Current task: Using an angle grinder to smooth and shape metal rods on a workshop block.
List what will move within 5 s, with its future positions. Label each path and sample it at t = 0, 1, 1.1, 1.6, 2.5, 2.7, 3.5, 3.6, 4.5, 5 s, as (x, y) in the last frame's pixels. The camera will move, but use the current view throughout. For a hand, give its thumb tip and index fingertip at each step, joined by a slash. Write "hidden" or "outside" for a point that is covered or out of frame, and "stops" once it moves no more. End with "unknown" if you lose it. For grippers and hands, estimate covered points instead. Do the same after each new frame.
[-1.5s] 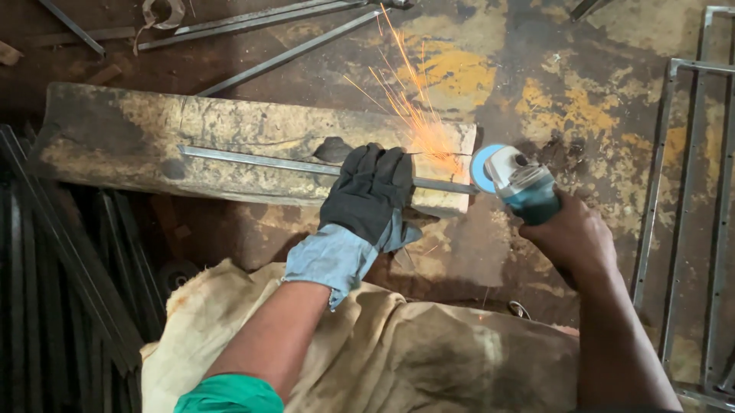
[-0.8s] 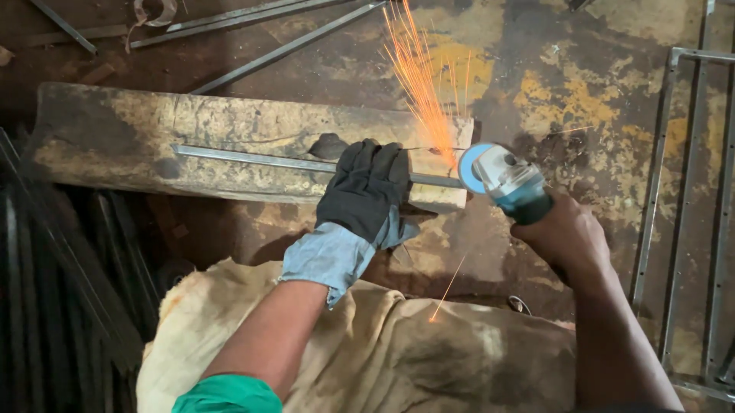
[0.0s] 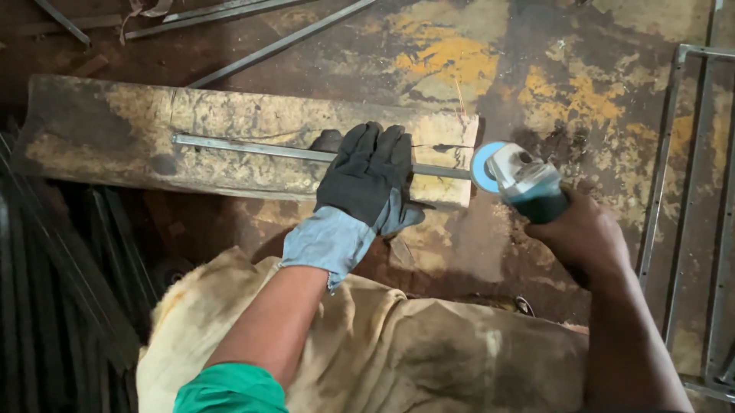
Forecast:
angle grinder with blue disc: (537, 198) (527, 192) (527, 194) (558, 203) (544, 218) (539, 208) (549, 219) (541, 211) (548, 221) (565, 225)
left hand: (419, 222)/(403, 137) (417, 223)/(399, 145) (418, 225)/(402, 142) (415, 230)/(408, 147) (416, 228)/(410, 144) (416, 229)/(410, 146) (418, 227)/(415, 149) (419, 228)/(414, 148) (412, 232)/(409, 146) (409, 227)/(403, 160)
right hand: (528, 232)/(556, 190) (518, 222)/(544, 181) (518, 224)/(543, 184) (543, 236)/(577, 191) (535, 248)/(556, 224) (532, 242)/(558, 219) (541, 249)/(561, 231) (535, 243)/(559, 222) (540, 251)/(561, 234) (553, 248)/(573, 244)

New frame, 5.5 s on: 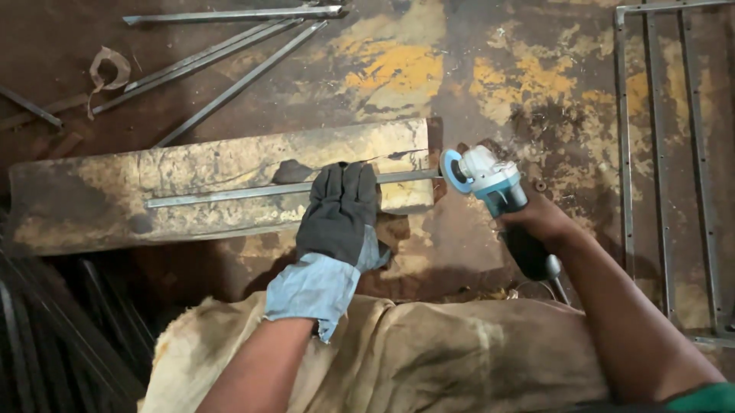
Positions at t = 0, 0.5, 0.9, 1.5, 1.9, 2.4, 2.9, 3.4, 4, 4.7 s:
angle grinder with blue disc: (505, 204) (501, 209) (504, 212) (507, 202) (521, 192) (524, 186) (524, 190) (491, 173) (496, 168) (513, 199)
square steel rod with mitred ends: (294, 188) (294, 188) (295, 190) (295, 196) (296, 192) (296, 206) (280, 199) (277, 199) (283, 195) (280, 201)
left hand: (364, 211)/(363, 175) (382, 233)/(366, 171) (388, 247)/(362, 173) (394, 260)/(362, 178) (368, 224)/(365, 178) (386, 242)/(346, 168) (338, 185)/(339, 175) (347, 188)/(346, 187) (348, 189)/(347, 182) (340, 183)/(337, 169)
right hand: (499, 222)/(498, 193) (494, 231)/(496, 198) (499, 234)/(505, 225) (500, 223)/(515, 201) (508, 214)/(529, 193) (510, 210)/(534, 194) (513, 219)/(535, 195) (484, 203)/(507, 161) (489, 198)/(511, 166) (514, 220)/(496, 208)

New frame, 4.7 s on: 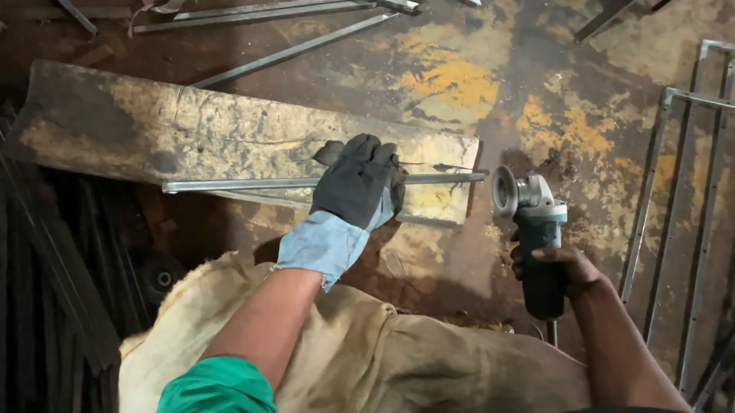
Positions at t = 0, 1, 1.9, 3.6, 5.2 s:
angle grinder with blue disc: (540, 235) (552, 217) (559, 213) (574, 177) hidden
square steel rod with mitred ends: (325, 181) (330, 178) (336, 180) (392, 102) (303, 99)
left hand: (389, 179)/(390, 164) (413, 235)/(405, 153) (412, 244)/(410, 160) (353, 123)/(376, 96) (239, 74)/(244, 59)
right hand: (538, 256)/(519, 240) (533, 236)/(560, 209) (543, 236)/(569, 208) (562, 208)/(555, 188) unknown

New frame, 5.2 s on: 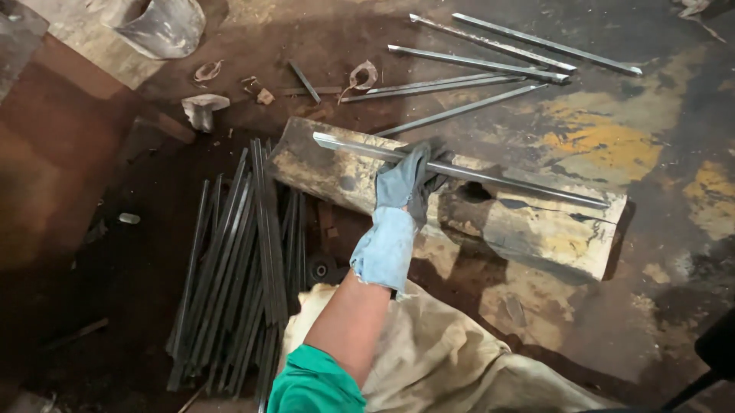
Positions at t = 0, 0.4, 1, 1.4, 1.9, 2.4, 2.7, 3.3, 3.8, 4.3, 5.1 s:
angle grinder with blue disc: hidden outside outside outside outside (734, 321) (715, 335) (695, 340) stops
square steel rod with mitred ends: (459, 171) (433, 167) (427, 184) (438, 208) (455, 213) (473, 230) stops
left hand: (420, 152)/(425, 144) (404, 140)/(413, 142) (356, 169)/(372, 156) (416, 196)/(393, 172) (494, 226)/(493, 200) (522, 247)/(524, 240) (529, 260)/(524, 217) (532, 288)/(527, 215) (533, 284)/(528, 216) (537, 287)/(529, 218) (536, 275)/(529, 219)

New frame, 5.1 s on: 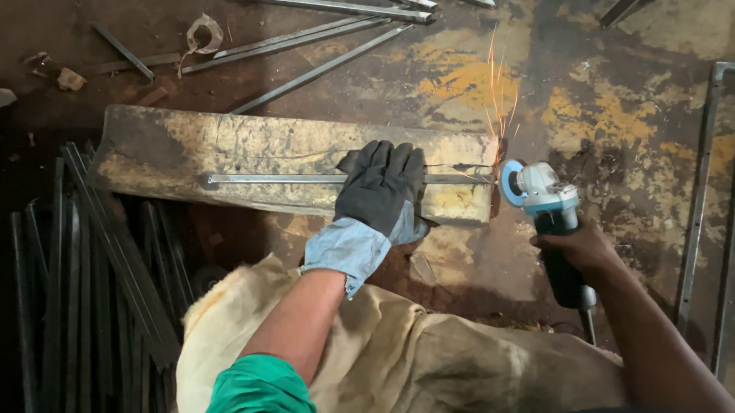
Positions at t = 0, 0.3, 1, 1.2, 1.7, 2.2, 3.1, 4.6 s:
angle grinder with blue disc: (556, 225) (554, 218) (574, 214) (568, 209) (549, 204) (560, 207) (565, 206) (553, 217)
square steel rod with mitred ends: (351, 179) (354, 179) (355, 181) (360, 179) (360, 178) (359, 178) (367, 181) (362, 191)
left hand: (429, 213)/(412, 155) (430, 225)/(414, 154) (431, 222)/(421, 154) (432, 235)/(427, 159) (435, 233)/(429, 158) (434, 233)/(431, 160) (439, 235)/(429, 162) (432, 251)/(436, 172)
right hand: (535, 241)/(549, 229) (536, 237)/(547, 229) (551, 235)/(581, 213) (551, 236)/(583, 208) (539, 232)/(571, 194) (550, 238)/(578, 204) (555, 236)/(582, 202) (551, 250)/(577, 216)

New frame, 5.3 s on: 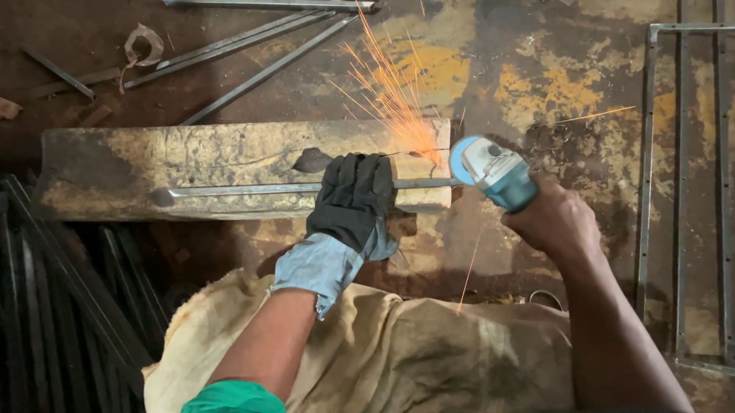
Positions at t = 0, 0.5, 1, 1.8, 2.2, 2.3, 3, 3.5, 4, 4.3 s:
angle grinder with blue disc: (510, 189) (525, 180) (549, 186) (546, 192) (542, 201) (536, 198) (527, 198) (527, 201) (532, 201) (534, 201)
square steel rod with mitred ends: (315, 187) (317, 187) (315, 169) (319, 185) (315, 185) (314, 185) (309, 187) stops
left hand: (393, 242)/(384, 159) (397, 238)/(382, 157) (403, 202)/(378, 130) (353, 180)/(345, 145) (402, 216)/(377, 145) (404, 219)/(378, 146) (401, 213)/(380, 148) (406, 223)/(381, 148) (404, 219)/(383, 148) (401, 217)/(382, 148)
right hand: (509, 221)/(535, 184) (518, 210)/(539, 179) (532, 216)/(563, 168) (535, 221)/(570, 178) (534, 229)/(555, 198) (528, 229)/(549, 197) (518, 227)/(548, 196) (520, 231)/(546, 206) stops

